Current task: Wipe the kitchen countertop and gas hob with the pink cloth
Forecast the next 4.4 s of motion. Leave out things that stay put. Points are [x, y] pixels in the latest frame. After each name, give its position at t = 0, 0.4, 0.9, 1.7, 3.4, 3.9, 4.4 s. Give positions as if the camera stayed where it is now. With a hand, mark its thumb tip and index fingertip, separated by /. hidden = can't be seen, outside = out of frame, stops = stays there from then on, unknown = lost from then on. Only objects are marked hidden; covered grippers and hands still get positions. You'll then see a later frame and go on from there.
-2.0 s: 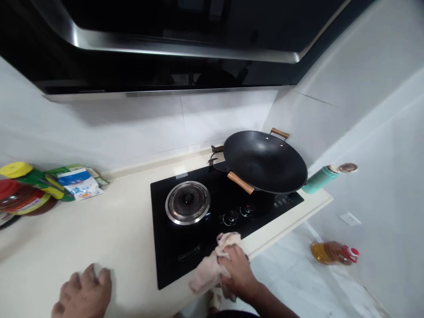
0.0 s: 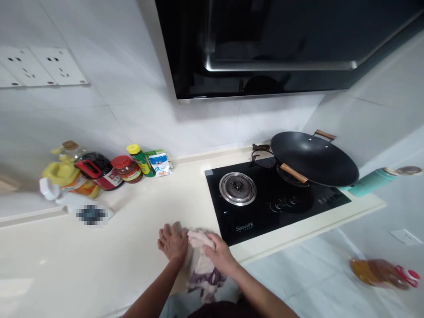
pink cloth: [204, 261] [226, 230] [236, 224] [188, 245] [185, 188] [137, 237] [166, 239]
left hand: [182, 229]/[176, 225] [185, 231]/[180, 224] [250, 246]/[248, 218] [191, 258]/[192, 240] [186, 190]/[187, 182] [138, 243]/[142, 228] [171, 248]/[173, 232]
right hand: [205, 248]/[202, 237] [263, 211]/[260, 207] [259, 214]/[259, 208] [260, 215]/[258, 210] stops

